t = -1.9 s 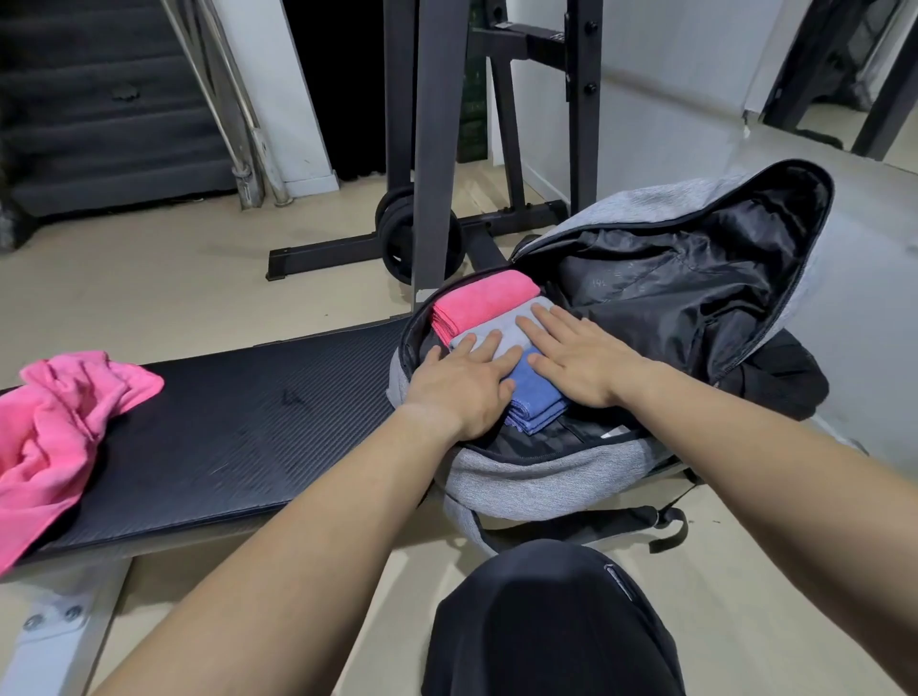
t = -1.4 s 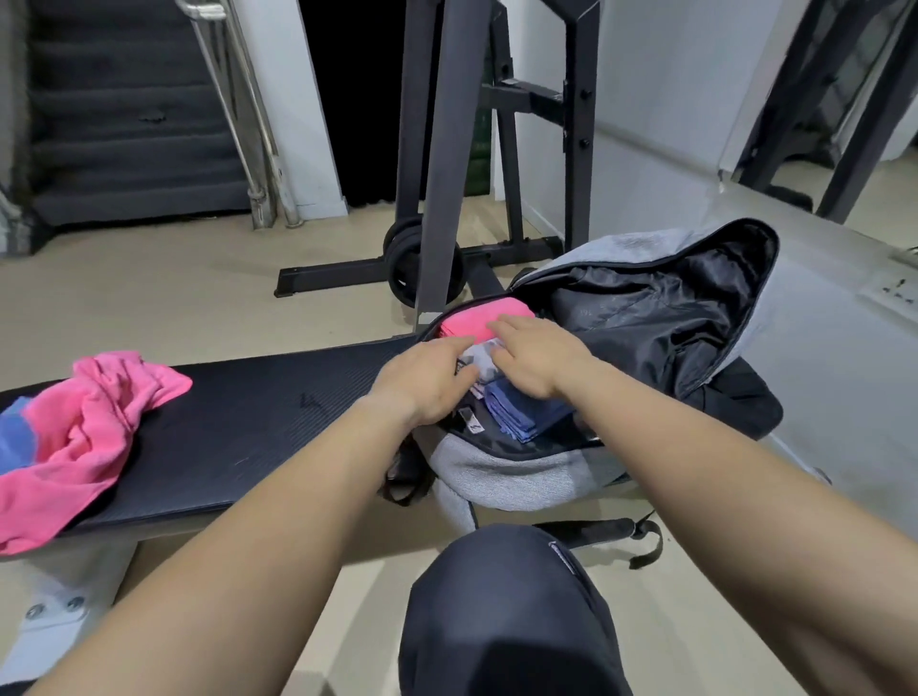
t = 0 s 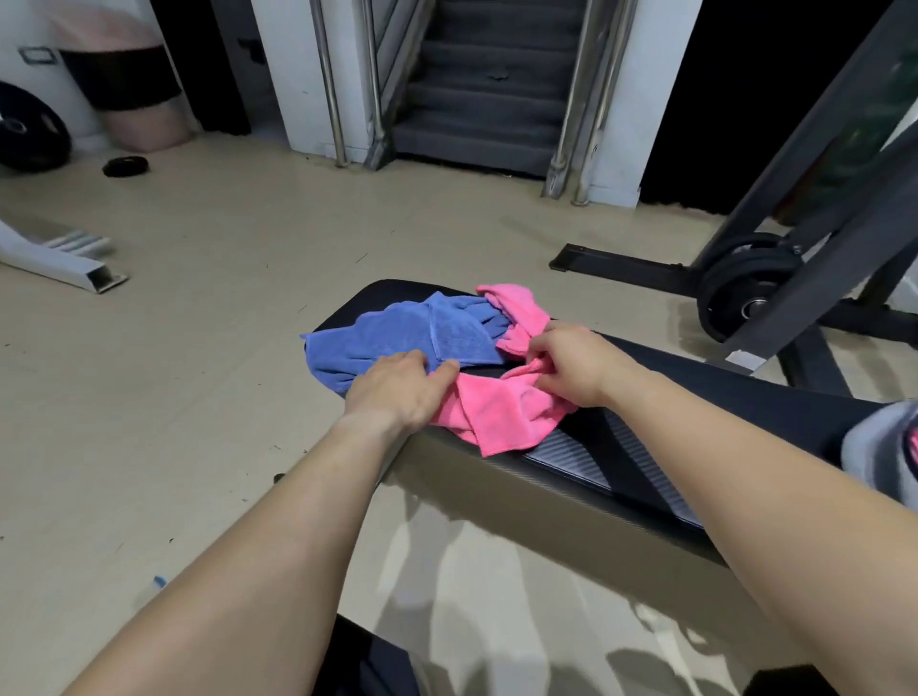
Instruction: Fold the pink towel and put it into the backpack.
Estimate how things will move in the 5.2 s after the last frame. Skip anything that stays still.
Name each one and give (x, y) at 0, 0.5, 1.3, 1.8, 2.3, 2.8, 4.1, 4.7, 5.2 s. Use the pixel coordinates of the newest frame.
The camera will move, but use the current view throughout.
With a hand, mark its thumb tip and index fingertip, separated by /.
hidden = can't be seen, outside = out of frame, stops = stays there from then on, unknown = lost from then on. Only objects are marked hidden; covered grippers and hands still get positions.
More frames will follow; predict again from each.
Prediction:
pink towel: (505, 397) (652, 440) (638, 469) (620, 437) (643, 471) (604, 438) (642, 472) (643, 460) (634, 471)
left hand: (453, 356)/(429, 388) (701, 400)/(696, 369) (636, 402)/(651, 407) (571, 356)/(569, 359) (669, 396)/(679, 399) (535, 319)/(534, 323) (675, 390)/(687, 386) (644, 374)/(643, 366) (679, 408)/(679, 392)
right hand: (536, 379)/(533, 370) (702, 407)/(735, 403) (730, 389)/(749, 394) (823, 378)/(827, 391) (702, 407)/(726, 412) (755, 396)/(759, 429) (720, 388)/(720, 371) (765, 383)/(776, 402) (672, 397)/(685, 408)

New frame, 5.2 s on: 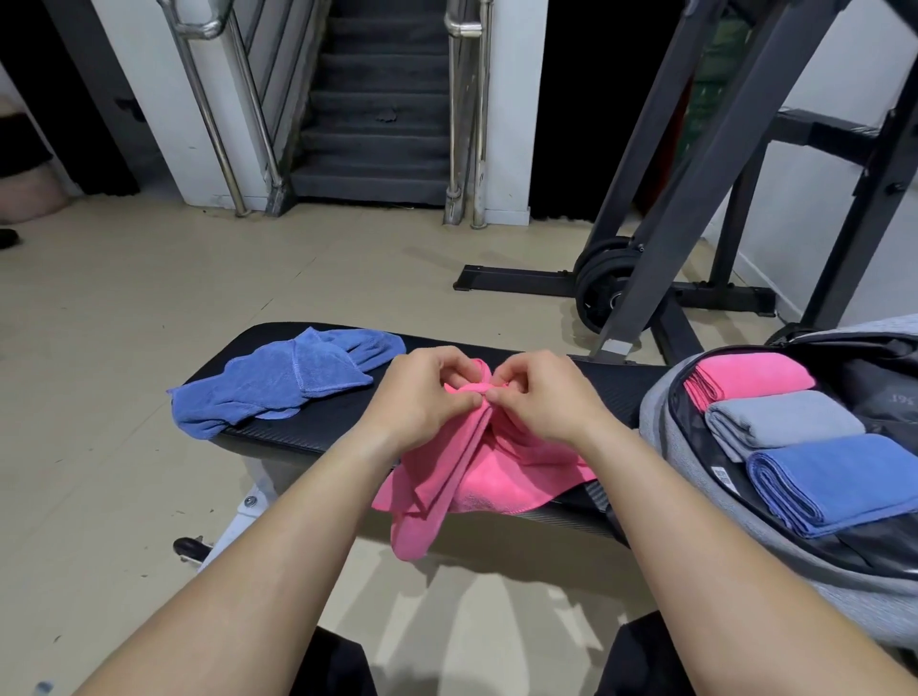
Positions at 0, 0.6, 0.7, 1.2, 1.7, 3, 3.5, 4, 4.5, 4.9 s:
pink towel: (473, 459) (460, 459) (464, 459) (495, 488) (507, 479) (570, 364) (558, 370) (577, 368) (524, 363) (534, 342)
left hand: (484, 398)/(481, 384) (424, 381)/(425, 374) (428, 381)/(441, 371) (528, 393)/(537, 388) (543, 385)/(544, 379) (485, 407)/(490, 399) (549, 474)/(513, 401) (477, 403)/(492, 387) (385, 315)/(414, 301) (386, 214)/(399, 206)
right hand: (482, 389)/(494, 397) (489, 383)/(486, 362) (494, 384)/(496, 355) (549, 388)/(542, 365) (551, 395)/(550, 360) (605, 199)/(576, 205) (587, 217)/(563, 220) (653, 217)/(627, 223) (700, 222)/(673, 227) (756, 142)/(721, 154)

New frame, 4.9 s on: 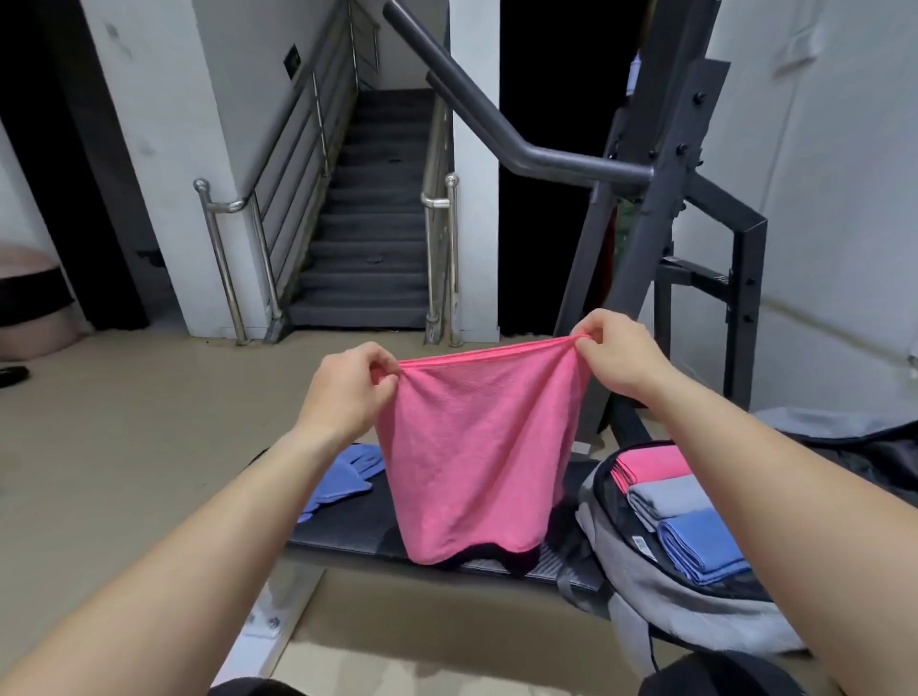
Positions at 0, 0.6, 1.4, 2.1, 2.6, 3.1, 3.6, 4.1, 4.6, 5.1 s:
pink towel: (480, 448) (443, 472) (459, 533) (460, 495) (458, 508) (462, 512) (459, 511) (463, 512) (457, 514) (442, 516)
left hand: (392, 378)/(400, 374) (333, 362)/(349, 358) (359, 410)/(360, 404) (391, 417)/(395, 416) (381, 484)/(388, 485) (389, 542)/(391, 536) (382, 539)/(384, 534) (428, 505)/(419, 509) (445, 503)/(434, 474) (386, 507)/(378, 494)
right hand: (585, 334)/(571, 339) (555, 364)/(546, 366) (553, 404)/(546, 407) (532, 419)/(522, 421) (530, 458)/(535, 480) (541, 512)/(530, 506) (535, 516)/(528, 509) (502, 492)/(500, 493) (466, 507)/(476, 475) (475, 507)/(476, 475)

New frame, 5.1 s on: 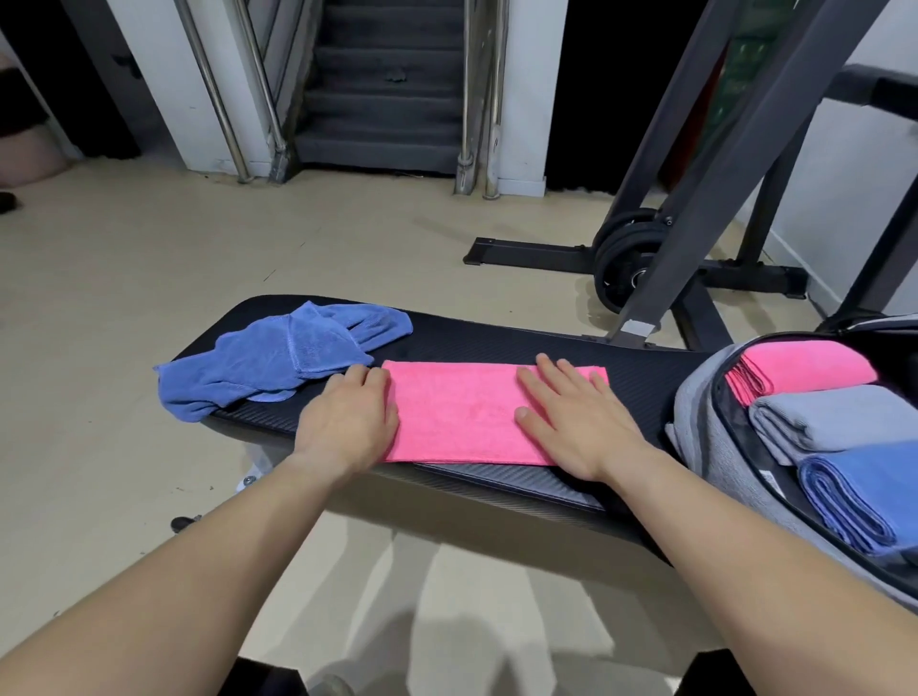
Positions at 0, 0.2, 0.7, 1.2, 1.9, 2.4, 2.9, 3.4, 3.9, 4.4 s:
pink towel: (470, 412) (474, 411) (475, 419) (471, 406) (496, 415) (504, 412) (516, 414) (505, 414) (495, 429) (496, 439)
left hand: (392, 394)/(383, 375) (395, 398)/(390, 380) (376, 418)/(400, 403) (391, 372)/(405, 353) (484, 341)/(500, 324) (546, 400)/(554, 381) (510, 390)/(501, 350) (502, 411)/(489, 364) (464, 394)/(457, 364) (487, 409)/(475, 369)
right hand: (520, 405)/(523, 360) (500, 429)/(498, 380) (502, 431)/(498, 382) (491, 434)/(487, 386) (546, 394)/(542, 367) (552, 434)/(554, 389) (544, 374)/(535, 340) (521, 405)/(533, 362) (513, 424)/(552, 397) (506, 409)/(498, 367)

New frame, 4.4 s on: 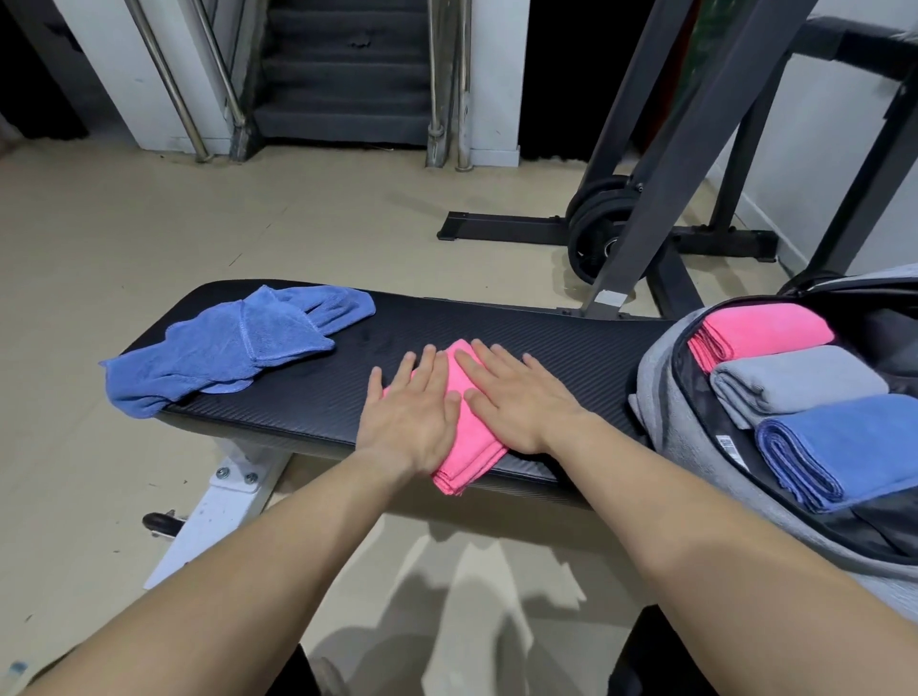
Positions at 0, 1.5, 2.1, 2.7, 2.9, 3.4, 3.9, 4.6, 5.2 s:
left hand: (451, 389)/(438, 349) (442, 389)/(432, 369) (415, 367)/(422, 358) (399, 441)/(409, 424) (406, 451)/(417, 437) (454, 382)/(434, 381) (450, 386)/(447, 366) (454, 392)/(444, 365) (464, 375)/(443, 386)
right hand: (470, 388)/(462, 346) (506, 395)/(512, 365) (516, 385)/(503, 366) (531, 431)/(505, 417) (501, 417)/(512, 435) (465, 417)/(502, 404) (474, 393)/(476, 365) (472, 398)/(478, 364) (472, 388)/(490, 390)

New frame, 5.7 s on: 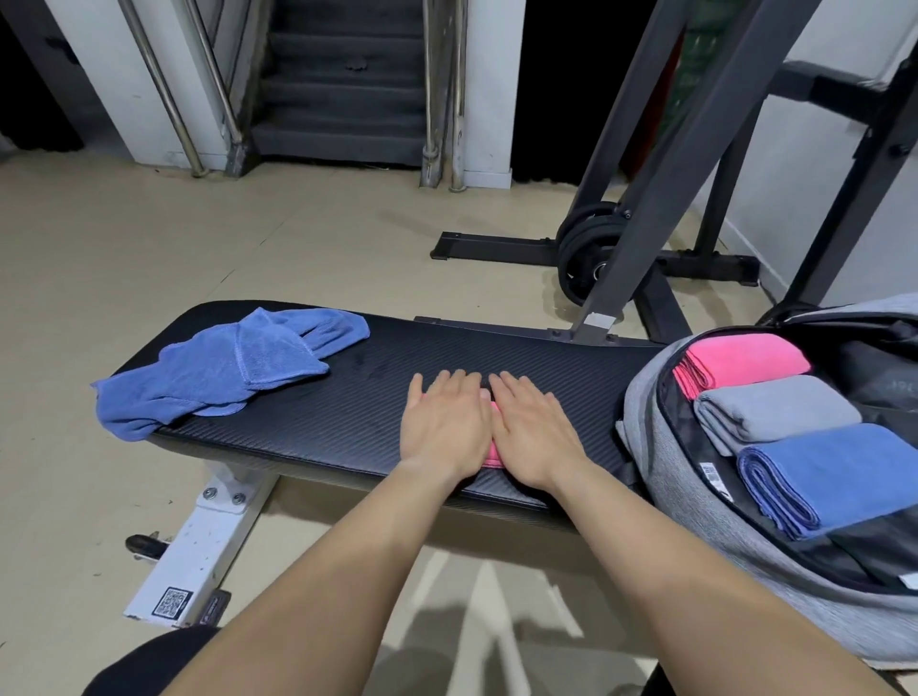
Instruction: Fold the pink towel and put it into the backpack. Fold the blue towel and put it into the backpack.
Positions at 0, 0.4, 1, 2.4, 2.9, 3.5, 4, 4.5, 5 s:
pink towel: (492, 442) (488, 439) (491, 464) outside outside (916, 596) outside outside hidden
left hand: (482, 387)/(479, 374) (476, 392)/(470, 367) (475, 443)/(467, 418) (915, 570)/(877, 519) (873, 536)/(853, 492) (886, 553)/(843, 501) (845, 511)/(840, 484) (500, 383)/(496, 351) (250, 392)/(251, 363)
right hand: (489, 402)/(493, 372) (490, 392)/(494, 376) (493, 455)/(505, 426) outside outside/(905, 427) (875, 517)/(873, 453) (877, 483)/(869, 439) (577, 377)/(592, 332) (307, 375)/(312, 334)

